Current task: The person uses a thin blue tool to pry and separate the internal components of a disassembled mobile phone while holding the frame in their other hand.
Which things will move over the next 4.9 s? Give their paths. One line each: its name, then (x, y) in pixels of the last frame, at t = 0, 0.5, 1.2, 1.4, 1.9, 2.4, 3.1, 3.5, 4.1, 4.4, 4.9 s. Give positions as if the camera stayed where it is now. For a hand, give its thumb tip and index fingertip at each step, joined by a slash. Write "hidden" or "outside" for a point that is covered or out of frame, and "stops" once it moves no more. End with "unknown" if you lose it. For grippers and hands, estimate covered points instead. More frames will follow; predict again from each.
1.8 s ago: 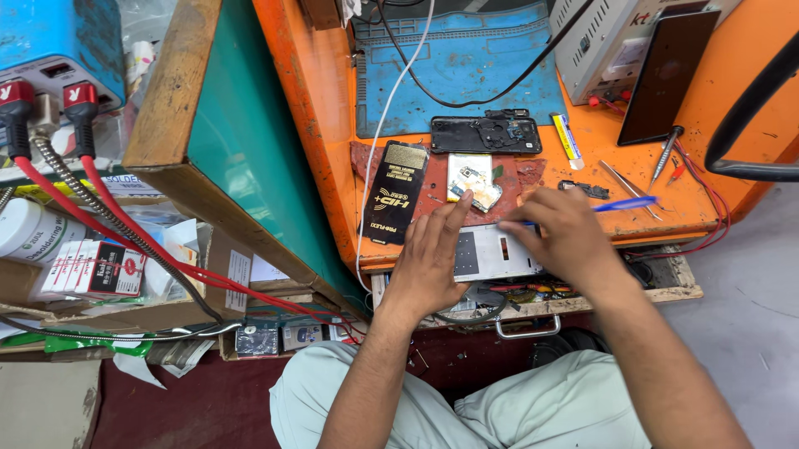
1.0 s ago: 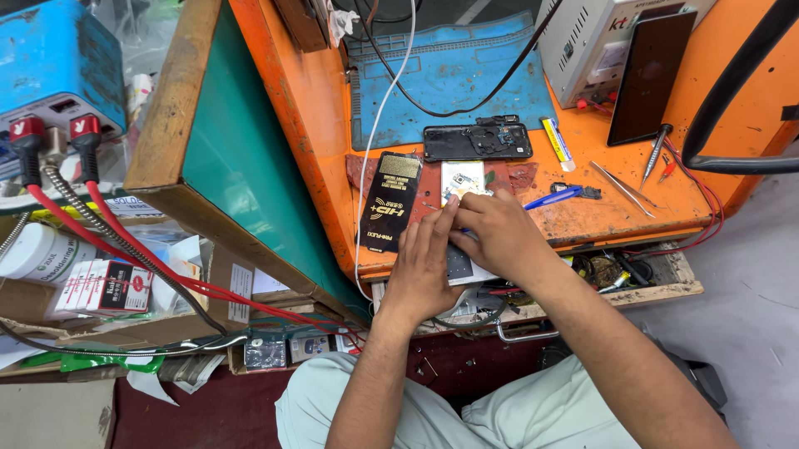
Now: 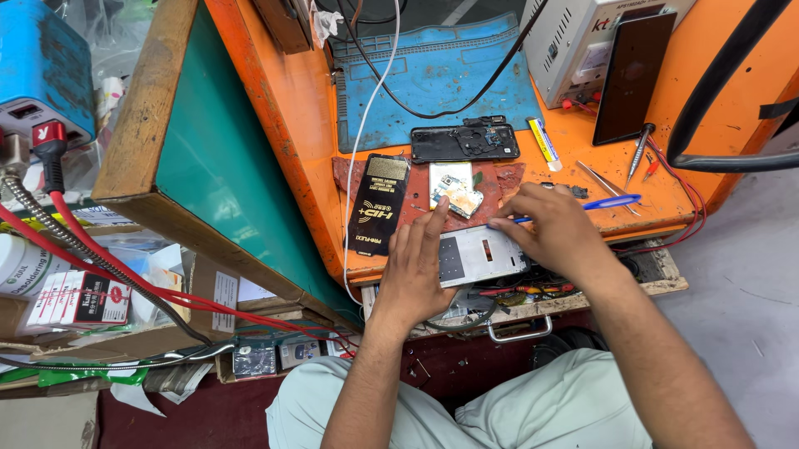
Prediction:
thin blue pry tool: (579, 208) (575, 211) (573, 208) (549, 211) (588, 252) (570, 252) (578, 227) (585, 216) (595, 243) (603, 230) (605, 313)
left hand: (455, 282)/(442, 201) (458, 284)/(442, 202) (456, 283)/(443, 201) (453, 284)/(444, 202) (450, 285)/(443, 200) (454, 291)/(464, 228) stops
right hand: (494, 229)/(508, 220) (494, 235)/(496, 223) (502, 234)/(501, 223) (478, 235)/(480, 225) (519, 236)/(523, 232) (507, 232)/(512, 229) (501, 227)/(509, 224) (506, 228)/(511, 224) (512, 234)/(519, 233) (513, 228)/(520, 223) (532, 273)/(537, 271)

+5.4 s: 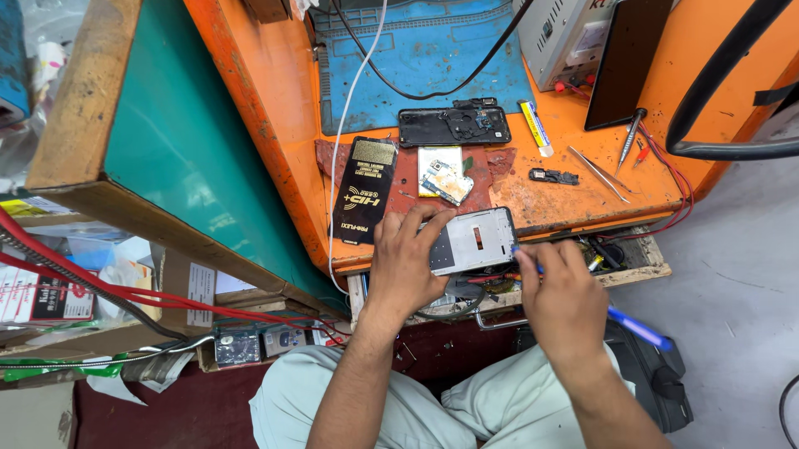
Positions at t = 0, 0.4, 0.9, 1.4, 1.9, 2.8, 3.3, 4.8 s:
thin blue pry tool: (593, 301) (566, 257) (563, 270) (573, 292) (580, 303) (566, 262) (581, 305) (578, 284)
left hand: (442, 275)/(451, 213) (445, 276)/(451, 212) (440, 276)/(451, 212) (450, 268)/(448, 211) (447, 269)/(448, 212) (450, 264)/(447, 210) stops
right hand: (515, 255)/(523, 253) (505, 210)/(513, 209) (516, 216)/(521, 217) (522, 236)/(528, 234) (523, 247)/(531, 246) (509, 213)/(516, 213) (522, 251)/(529, 249) (518, 231)/(525, 230)

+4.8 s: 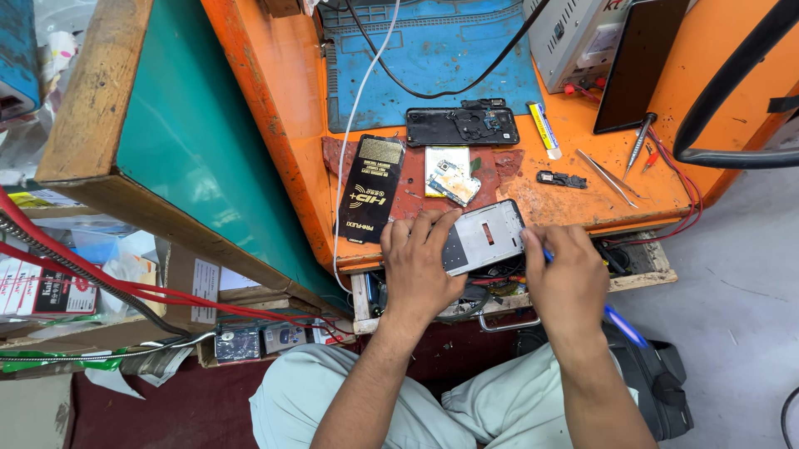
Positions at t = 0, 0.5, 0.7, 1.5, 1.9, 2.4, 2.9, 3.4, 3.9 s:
thin blue pry tool: (584, 289) (590, 296) (584, 289) (580, 248) (580, 184) (570, 177) (562, 192) (587, 231) (573, 233)
right hand: (525, 234)/(532, 233) (528, 244)/(537, 243) (525, 234)/(533, 234) (523, 216)/(523, 205) (522, 205)/(513, 195) (516, 209)/(507, 202) (494, 211)/(489, 204) (511, 210)/(511, 204) (510, 220)/(510, 210)

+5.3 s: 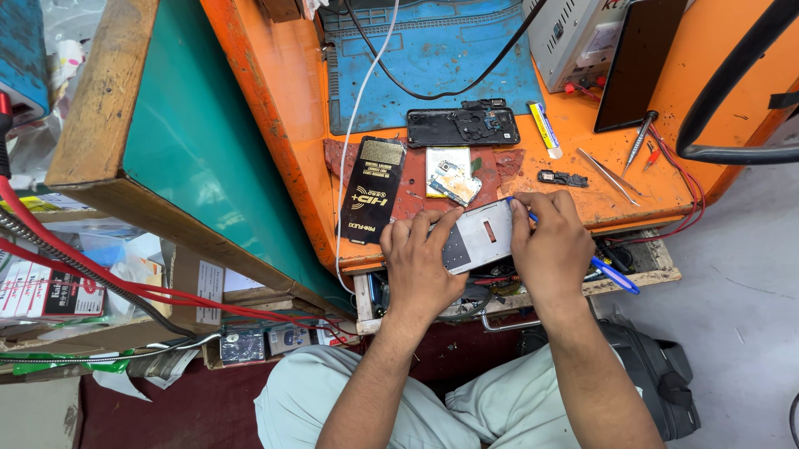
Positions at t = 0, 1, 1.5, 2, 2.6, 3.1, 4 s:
thin blue pry tool: (574, 246) (595, 291) (579, 242) (600, 295) (593, 278) (572, 248) (584, 271)
right hand: (518, 204)/(521, 201) (530, 244)/(539, 242) (516, 203)/(523, 202) (529, 246)/(538, 246) (524, 230)/(533, 231) (516, 203)/(523, 201) (522, 221)/(526, 215)

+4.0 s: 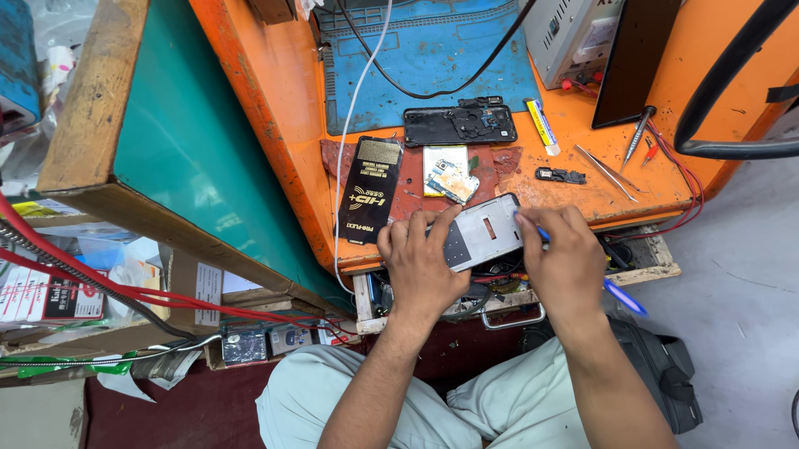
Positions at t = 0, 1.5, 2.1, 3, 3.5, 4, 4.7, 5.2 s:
thin blue pry tool: (583, 266) (589, 276) (577, 215) (601, 239) (599, 274) (598, 268) (605, 267) (580, 236)
right hand: (520, 217)/(525, 212) (524, 232)/(530, 229) (507, 193)/(518, 190) (522, 213)/(535, 216) (527, 234)/(541, 238) (526, 225)/(538, 228) (528, 223)/(537, 225) (515, 198)/(525, 202)

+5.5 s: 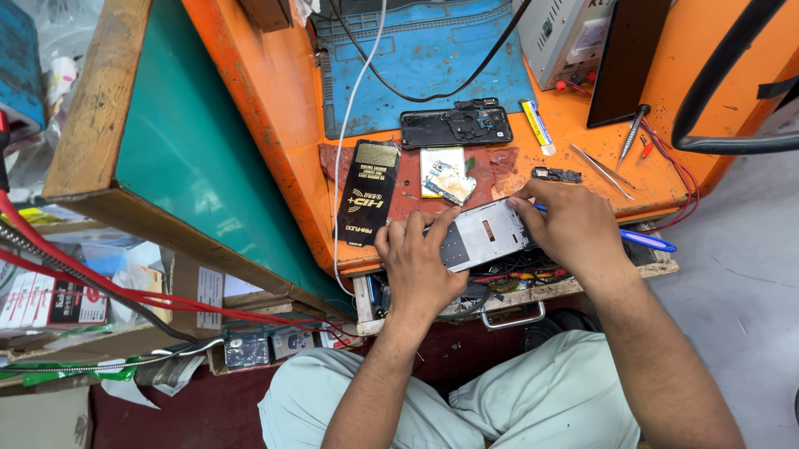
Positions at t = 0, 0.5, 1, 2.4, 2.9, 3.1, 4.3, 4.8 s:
thin blue pry tool: (594, 227) (611, 269) (594, 233) (591, 267) (604, 284) (581, 255) (585, 254) (520, 299)
right hand: (512, 201)/(523, 201) (526, 233)/(542, 237) (514, 208)/(527, 207) (522, 226)/(536, 231) (530, 247)/(545, 240) (515, 226)/(550, 197) (552, 235)/(570, 221) (472, 274)/(479, 271)

